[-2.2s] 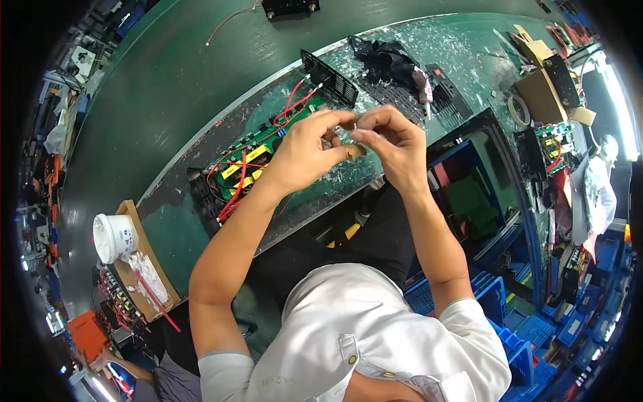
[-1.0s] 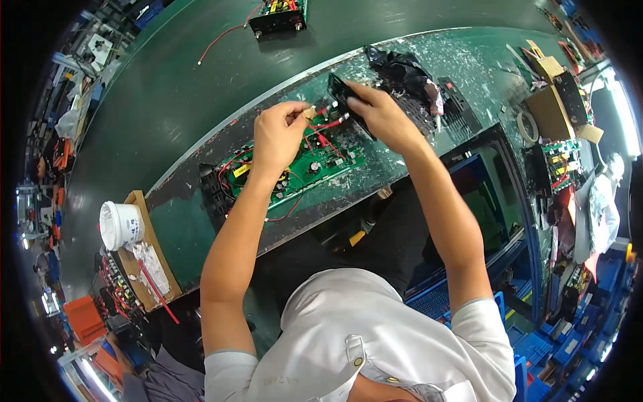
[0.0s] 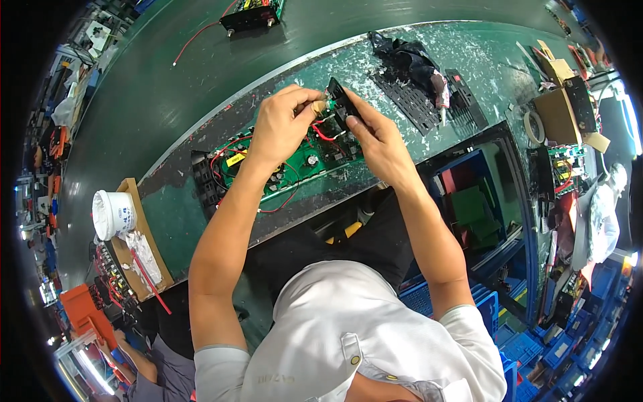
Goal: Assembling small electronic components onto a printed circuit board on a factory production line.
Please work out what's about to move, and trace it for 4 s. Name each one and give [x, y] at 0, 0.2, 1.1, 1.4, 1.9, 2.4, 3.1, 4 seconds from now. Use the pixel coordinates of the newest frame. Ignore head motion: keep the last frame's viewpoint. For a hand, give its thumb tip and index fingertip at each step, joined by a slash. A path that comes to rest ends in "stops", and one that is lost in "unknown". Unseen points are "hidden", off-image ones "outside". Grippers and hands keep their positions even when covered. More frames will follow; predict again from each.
green circuit board with yellow transformers: [253, 12] [253, 12] [253, 12] [253, 12] [253, 12] [253, 12] [253, 12] [178, 57]
black vented end panel: [344, 105] [343, 104] [344, 102] [345, 101] [345, 114] [346, 114] [358, 110] [378, 116]
left hand: [321, 105]/[319, 97] [321, 106]/[319, 97] [308, 126]/[306, 68] [322, 120]/[326, 102] [315, 111]/[313, 100] [322, 110]/[319, 100] [318, 104]/[313, 85] [175, 73]/[162, 73]
right hand: [348, 120]/[344, 93] [346, 122]/[343, 92] [318, 119]/[320, 105] [331, 111]/[337, 108] [333, 129]/[338, 87] [334, 127]/[337, 85] [347, 124]/[349, 86] [386, 127]/[387, 104]

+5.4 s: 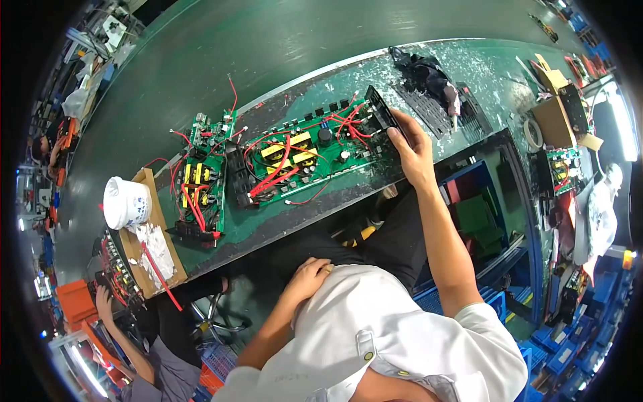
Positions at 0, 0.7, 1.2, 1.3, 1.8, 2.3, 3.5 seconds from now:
left hand: [329, 267]/[326, 259] [112, 76]/[125, 51] [38, 135]/[45, 123] [66, 122]/[76, 102] [150, 96]/[168, 56] [303, 120]/[301, 96] [252, 134]/[260, 123]
right hand: [389, 131]/[387, 113] [263, 232]/[251, 187] [243, 295]/[232, 316] [251, 297]/[246, 311] [381, 178]/[378, 169] [399, 136]/[405, 112] [398, 121]/[405, 99]

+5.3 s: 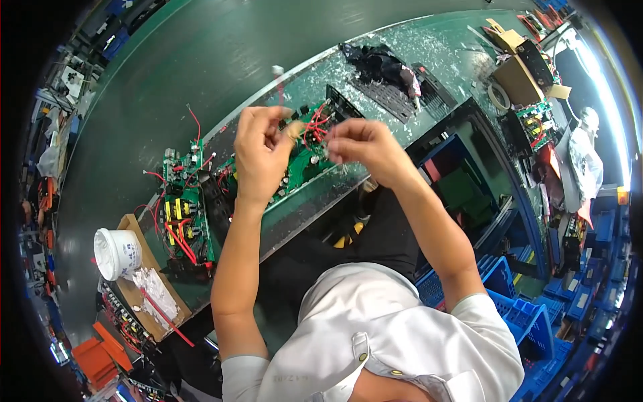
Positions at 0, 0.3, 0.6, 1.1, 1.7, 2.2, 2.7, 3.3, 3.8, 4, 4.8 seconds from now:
left hand: [298, 127]/[292, 119] [310, 146]/[312, 134] [309, 140]/[304, 130] [314, 146]/[309, 134] [310, 138]/[310, 133] [303, 145]/[302, 136] [294, 159]/[293, 147] [308, 169]/[300, 150] [300, 137]/[300, 129] [302, 140]/[300, 134] [297, 148]/[296, 140]
right hand: [331, 148]/[329, 144] [323, 136]/[321, 129] [315, 141]/[312, 135] [325, 142]/[324, 144] [346, 153]/[353, 150] [364, 138]/[362, 127] [324, 139]/[314, 132] [317, 164]/[312, 163] [347, 147]/[352, 143] [345, 149]/[352, 145] [348, 128]/[352, 120]

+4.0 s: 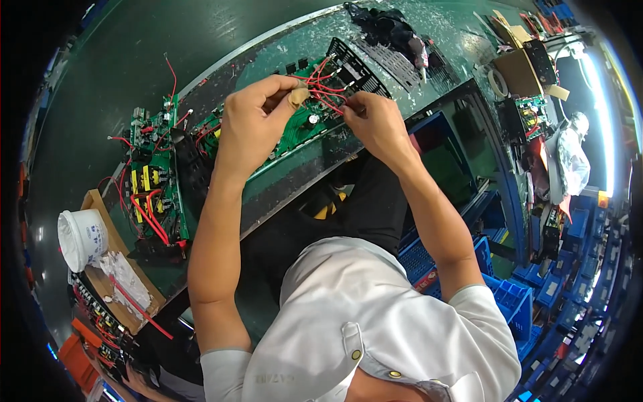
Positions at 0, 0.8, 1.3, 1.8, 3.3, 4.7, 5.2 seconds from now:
glue tube wrapped in black cloth: [392, 30] [392, 30] [387, 31] [446, 80] [381, 127] [456, 38] [393, 27]
left hand: [301, 94]/[297, 87] [292, 103]/[291, 94] [292, 102]/[292, 94] [309, 108]/[319, 85] [316, 108]/[316, 96] [235, 116]/[223, 93] [191, 128]/[180, 117]
right hand: [343, 110]/[348, 106] [349, 87]/[352, 80] [410, 34]/[411, 37] [436, 88]/[434, 83] [358, 149]/[359, 130] [444, 53]/[444, 55] [415, 55]/[420, 41]

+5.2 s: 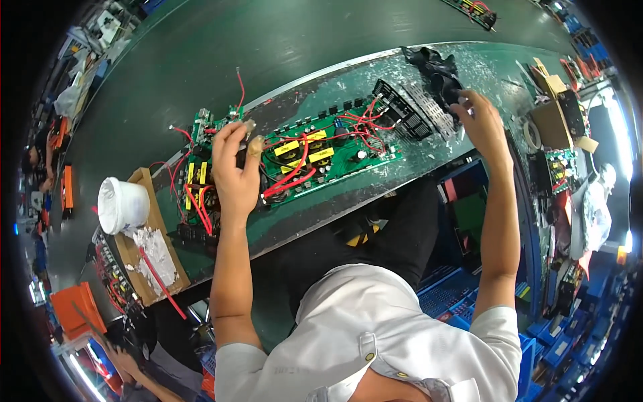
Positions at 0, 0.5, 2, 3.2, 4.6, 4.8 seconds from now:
flat black slotted plate: [430, 109] [430, 109] [316, 117] [307, 124] [323, 166] [329, 161]
left hand: [255, 140]/[246, 128] [245, 141]/[244, 130] [328, 166]/[324, 138] [331, 166]/[326, 139] [314, 181]/[302, 167] [317, 181]/[306, 168]
right hand: [457, 106]/[463, 92] [422, 94]/[425, 80] [333, 110]/[321, 108] [332, 113]/[319, 109] [346, 168]/[339, 151] [353, 160]/[351, 144]

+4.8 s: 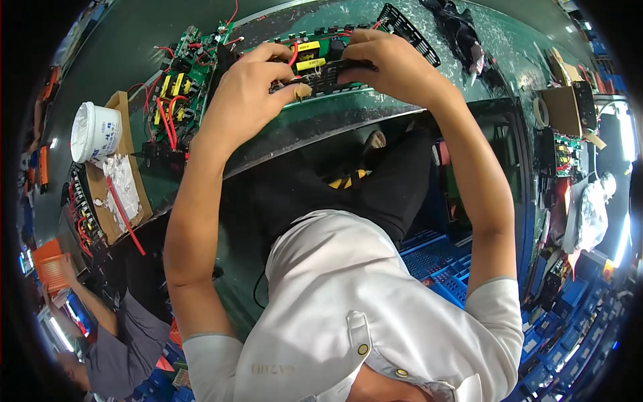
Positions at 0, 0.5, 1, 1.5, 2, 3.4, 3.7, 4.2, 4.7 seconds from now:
large green circuit board with black end panels and red wires: [316, 60] [316, 60] [316, 60] [316, 60] [316, 60] [313, 67] [314, 64] outside [47, 147]
flat black slotted plate: [320, 78] [316, 85] [315, 85] [315, 84] [312, 67] [451, 41] [444, 47] stops
black vented end panel: [410, 34] [410, 34] [410, 34] [410, 34] hidden [400, 43] [411, 43] outside hidden
left hand: [303, 93]/[291, 81] [292, 98]/[284, 84] [294, 93]/[286, 81] [294, 92]/[286, 81] [244, 61]/[251, 43] [247, 82]/[218, 43] [248, 77]/[231, 33] [161, 13]/outside [45, 201]/[43, 199]
right hand: [347, 79]/[347, 62] [331, 84]/[332, 69] [328, 85]/[329, 69] [331, 81]/[328, 67] [347, 65]/[350, 50] [461, 56]/[468, 38] [477, 64]/[486, 51] [427, 81]/[432, 69] [426, 81]/[428, 68]

